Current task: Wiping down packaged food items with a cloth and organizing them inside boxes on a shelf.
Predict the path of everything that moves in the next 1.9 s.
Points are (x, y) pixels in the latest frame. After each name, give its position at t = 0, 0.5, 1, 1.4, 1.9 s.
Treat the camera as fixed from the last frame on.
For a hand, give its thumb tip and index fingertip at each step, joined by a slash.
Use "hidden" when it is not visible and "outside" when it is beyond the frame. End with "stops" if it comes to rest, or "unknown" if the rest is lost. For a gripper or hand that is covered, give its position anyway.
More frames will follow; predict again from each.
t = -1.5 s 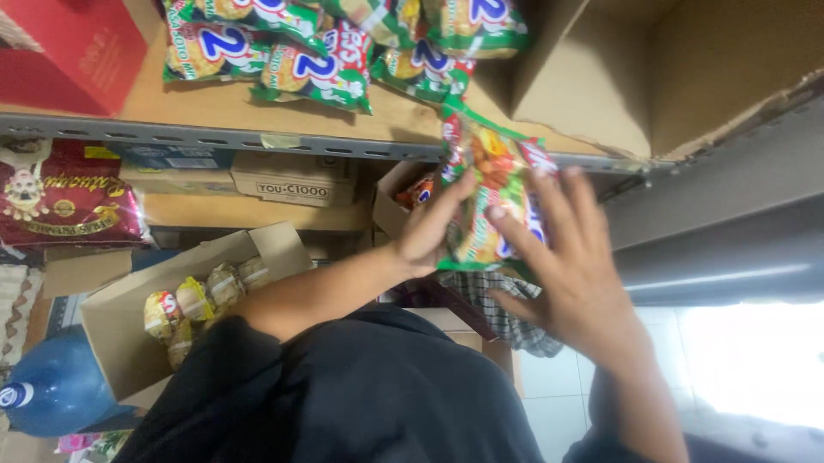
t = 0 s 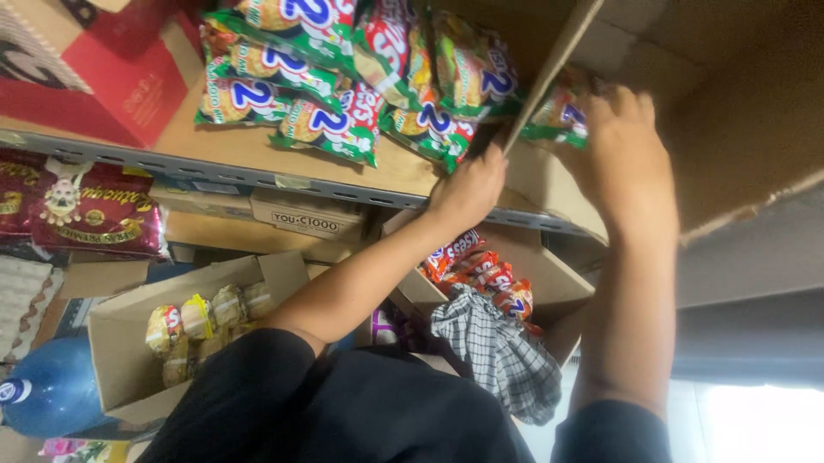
green instant noodle packet: (475, 69) (437, 55) (552, 133) (658, 116) (627, 106)
left hand: (503, 168)/(494, 153) (495, 178)/(499, 153) (503, 176)/(506, 148) (496, 172)/(490, 135) (501, 175)/(516, 127)
right hand: (554, 149)/(576, 100) (433, 90)/(465, 30) (577, 201)/(607, 120) (657, 144)/(688, 97) (584, 135)/(630, 95)

